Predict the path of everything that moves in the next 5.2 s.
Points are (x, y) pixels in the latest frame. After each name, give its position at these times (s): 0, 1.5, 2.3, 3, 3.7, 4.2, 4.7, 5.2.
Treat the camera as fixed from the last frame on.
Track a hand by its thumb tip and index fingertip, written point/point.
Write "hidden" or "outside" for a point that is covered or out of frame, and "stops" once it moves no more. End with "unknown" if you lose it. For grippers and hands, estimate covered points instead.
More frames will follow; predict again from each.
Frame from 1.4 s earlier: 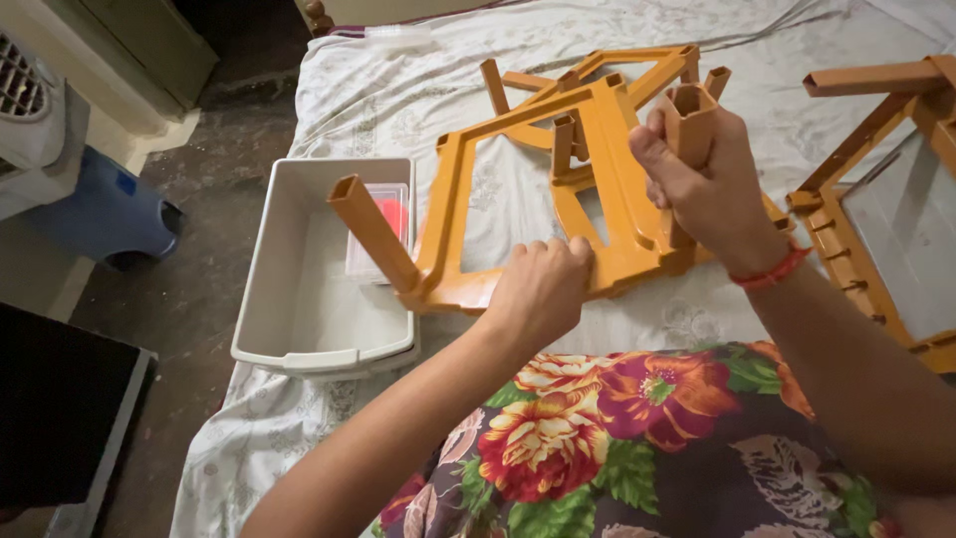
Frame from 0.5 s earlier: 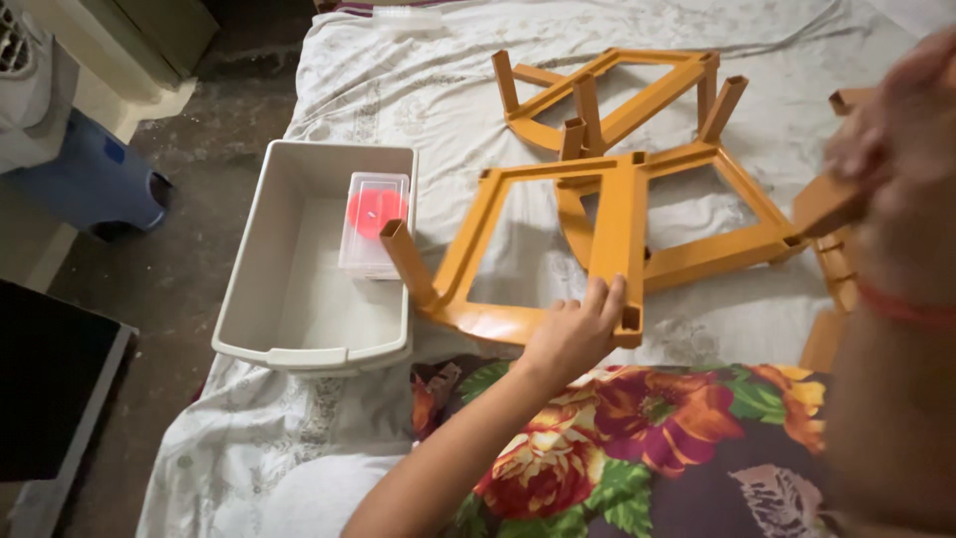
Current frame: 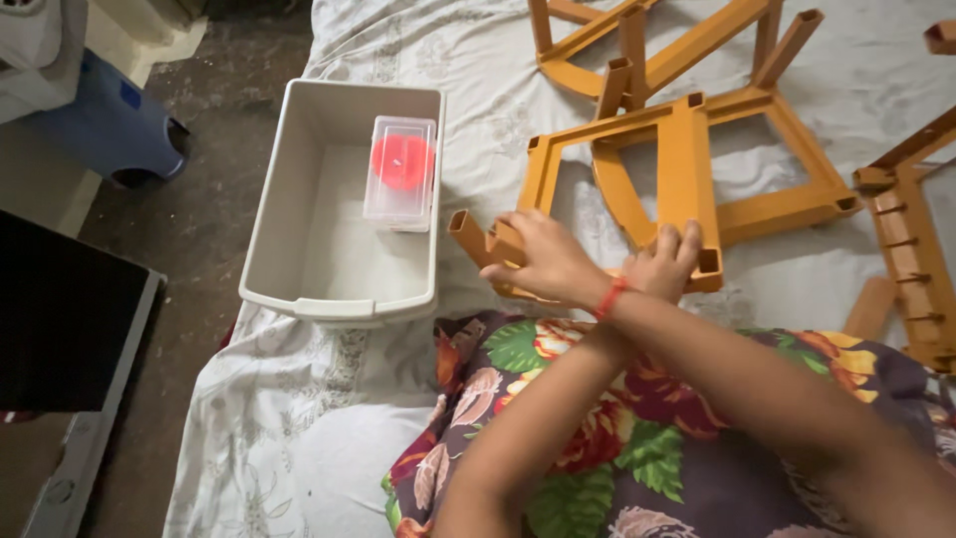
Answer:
orange plastic rack frame: (615, 197) (680, 179) (651, 202) (769, 157) (609, 151) (581, 141) (482, 203) (514, 188)
orange plastic leg tube: (508, 244) (759, 110) (892, 199) (770, 177) (783, 87) (737, 82) (738, 150) (772, 264)
orange plastic leg tube: (475, 244) (748, 133) (839, 235) hidden hidden hidden hidden hidden
orange plastic leg tube: hidden hidden hidden outside (721, 57) (763, 51) (697, 133) (741, 217)
left hand: (684, 268)/(689, 223) (645, 221)/(612, 155) (522, 257)/(505, 236) (561, 225)/(543, 198) (602, 179)/(591, 109) (574, 173)/(539, 82) (435, 97)/(452, 51) (503, 234)/(493, 226)
right hand: (481, 277)/(498, 214) (753, 83)/(761, 70) (841, 172)/(844, 153) (735, 173)/(689, 135) (727, 114)/(763, 12) (675, 119)/(706, 62) (702, 184)/(726, 129) (735, 223)/(741, 204)

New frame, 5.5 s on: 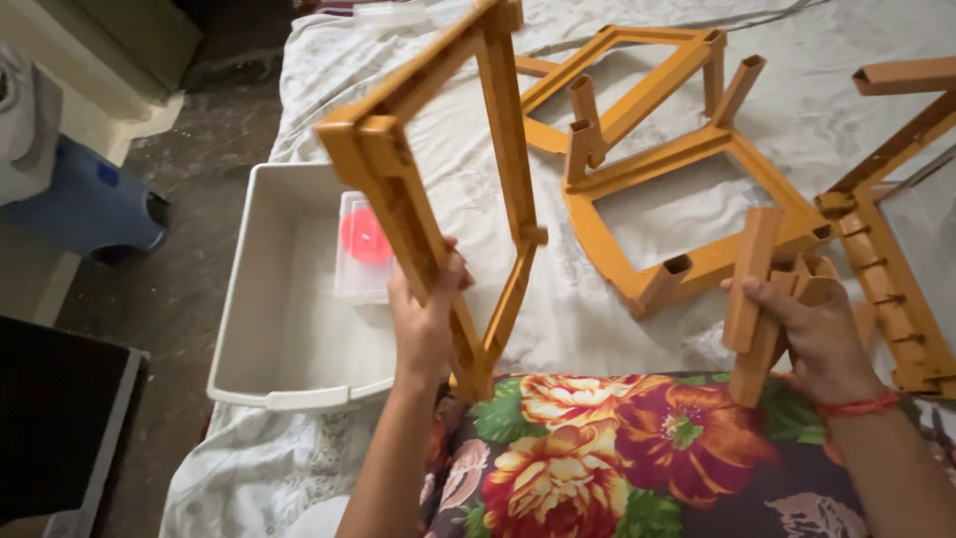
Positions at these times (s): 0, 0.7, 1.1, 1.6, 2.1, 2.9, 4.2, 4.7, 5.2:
orange plastic rack frame: (448, 194) outside (376, 31) (402, 124) (422, 152) stops
orange plastic leg tube: (765, 336) (759, 315) (781, 291) (759, 299) (734, 309) (792, 156) (766, 192) stops
orange plastic leg tube: (750, 278) (755, 259) (754, 280) (739, 280) (728, 271) (774, 134) (736, 170) stops
orange plastic leg tube: (848, 336) (848, 336) (848, 336) (848, 336) (848, 336) (848, 336) (829, 269) (766, 164) (769, 160)
orange plastic leg tube: (662, 284) (662, 284) (662, 284) (662, 284) (662, 284) (636, 276) (577, 335) (577, 343) (590, 332)
left hand: (451, 257)/(451, 245) (488, 20)/outside (404, 119)/(398, 68) (408, 188)/(417, 147) (436, 201)/(432, 193) (636, 252)/(644, 263) (587, 351)/(591, 324) (585, 352)/(592, 309) (584, 367)/(588, 315)
right hand: (752, 283)/(754, 258) (756, 268)/(764, 250) (743, 278)/(760, 263) (738, 295)/(726, 278) (720, 268)/(732, 260) (756, 141)/(790, 132) (820, 275)/(855, 248) (751, 197)/(751, 181) (586, 337)/(574, 314)

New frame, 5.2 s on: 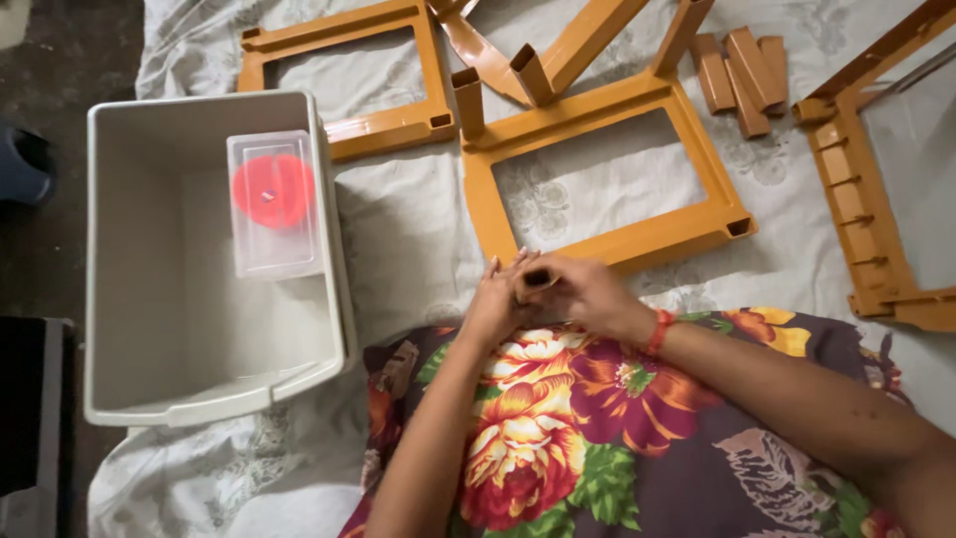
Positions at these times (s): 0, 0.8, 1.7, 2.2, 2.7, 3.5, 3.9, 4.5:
orange plastic rack frame: (600, 179) (600, 179) (583, 211) (574, 213) (550, 213) (540, 229) (541, 228) outside
orange plastic leg tube: (538, 281) (760, 75) (775, 105) (775, 105) (775, 105) (775, 105) (775, 105) hidden
orange plastic leg tube: (469, 105) (469, 105) (450, 120) (581, 48) (705, 61) (705, 61) (705, 61) hidden
orange plastic leg tube: (680, 36) (680, 36) (680, 36) (675, 60) (671, 83) (745, 57) (733, 124) (733, 124)
left hand: (537, 313)/(539, 258) (537, 307)/(533, 258) (483, 234)/(447, 196) (476, 236)/(420, 197) (455, 225)/(414, 180) (665, 215)/(615, 135) (489, 256)/(433, 216) (421, 218)/(384, 187)
right hand: (529, 294)/(514, 269) (748, 88)/(770, 61) (428, 136)/(456, 94) (561, 67)/(575, 8) (668, 116)/(693, 72) (726, 67)/(762, 44) (647, 250)/(652, 252) (634, 24)/outside

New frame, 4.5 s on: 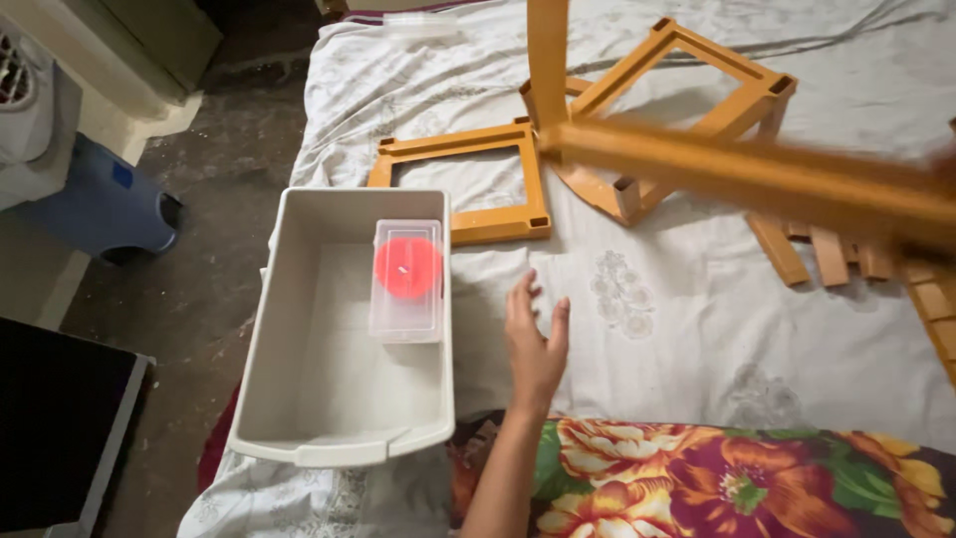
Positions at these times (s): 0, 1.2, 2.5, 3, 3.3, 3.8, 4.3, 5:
orange plastic rack frame: (717, 127) (442, 155) stops
orange plastic rack frame: (672, 108) (669, 102) (627, 250) (621, 262) (620, 266) (632, 265) (601, 292) (646, 324)
orange plastic leg tube: (627, 199) (640, 177) (765, 294) (832, 260) (850, 269) stops
orange plastic leg tube: (772, 120) (772, 120) hidden hidden (776, 275) (796, 286) (820, 299) (766, 228)
orange plastic leg tube: (543, 99) (543, 99) (476, 283) (460, 284) (456, 279) (480, 253) (493, 218) (556, 216)
left hand: (564, 302)/(531, 271) (560, 299)/(544, 272) (662, 394)/(645, 328) (634, 411)/(619, 344) (728, 377)/(708, 286) (812, 298)/(821, 253) (774, 333)/(783, 285) (678, 428)/(669, 364)
right hand: (857, 177)/(875, 143) (588, 185)/(631, 136) (769, 305)/(808, 285) (818, 280)/(868, 252) (757, 277)/(784, 243) (782, 302)/(803, 265) (816, 291)/(839, 279) (768, 271)/(775, 252)

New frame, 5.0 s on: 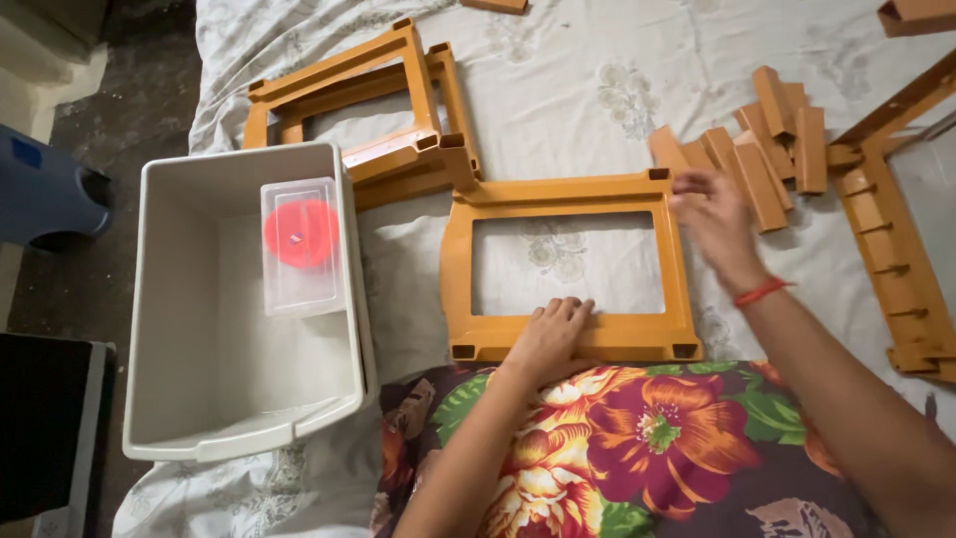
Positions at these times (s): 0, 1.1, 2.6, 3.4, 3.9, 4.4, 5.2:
orange plastic rack frame: (568, 266) (571, 277) (546, 78) (343, 91) (334, 107) stops
orange plastic leg tube: (457, 164) (438, 81) (723, 254) stops
orange plastic leg tube: (493, 4) (493, 4) (493, 4) (493, 4) (487, 18) (482, 32) (645, 148)
left hand: (598, 366)/(589, 304) (517, 289)/(461, 241) (428, 251)/(383, 221) (465, 239)/(444, 213) (519, 133)/(501, 107) (522, 151)/(509, 130) (545, 217)/(522, 186)
right hand: (674, 198)/(680, 177) (424, 76)/(434, 42) (707, 80)/(752, 32) (408, 67)/(420, 87) (510, 68)/(521, 41) (478, 38)/(489, 31) (650, 161)/(673, 149)

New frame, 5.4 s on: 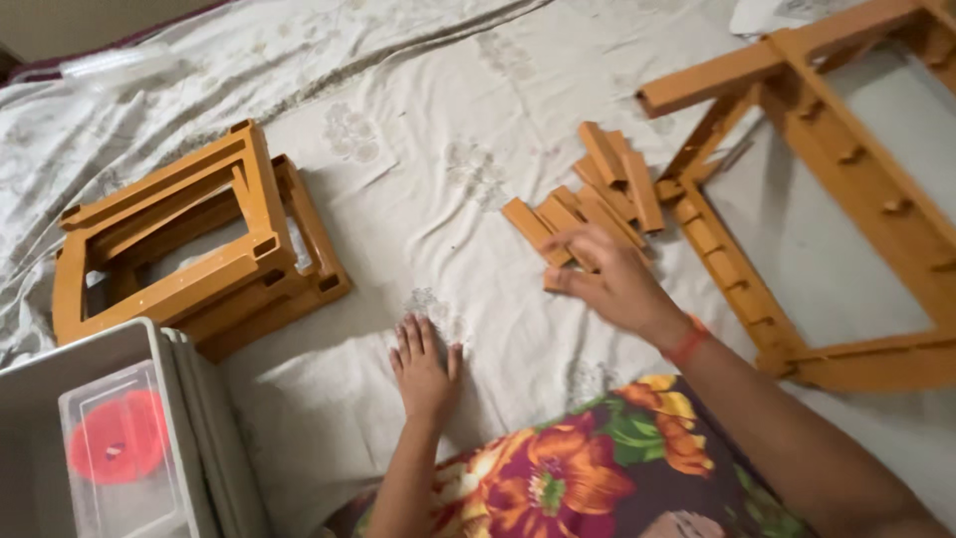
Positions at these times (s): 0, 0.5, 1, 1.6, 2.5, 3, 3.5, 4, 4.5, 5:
orange rack with grey drawers: (829, 194) (829, 194) (874, 195) outside outside outside outside outside (904, 193) (946, 184)
orange plastic leg tube: (708, 79) (708, 79) (692, 105) (675, 132) (572, 280) (587, 281) stops
orange plastic leg tube: (859, 24) hidden hidden (788, 54) (824, 50) (774, 66) (754, 70) (754, 78) outside (612, 196)
left hand: (457, 347)/(423, 318) (654, 272)/(656, 205) (783, 128)/outside (705, 141)/(687, 128) (591, 261)/(556, 256) (781, 116)/(737, 95) (766, 102)/(730, 86) (755, 125)/(719, 100) (720, 144)/(685, 121) (661, 219)/(671, 213)
right hand: (549, 278)/(553, 249) (876, 404)/(851, 349) unknown

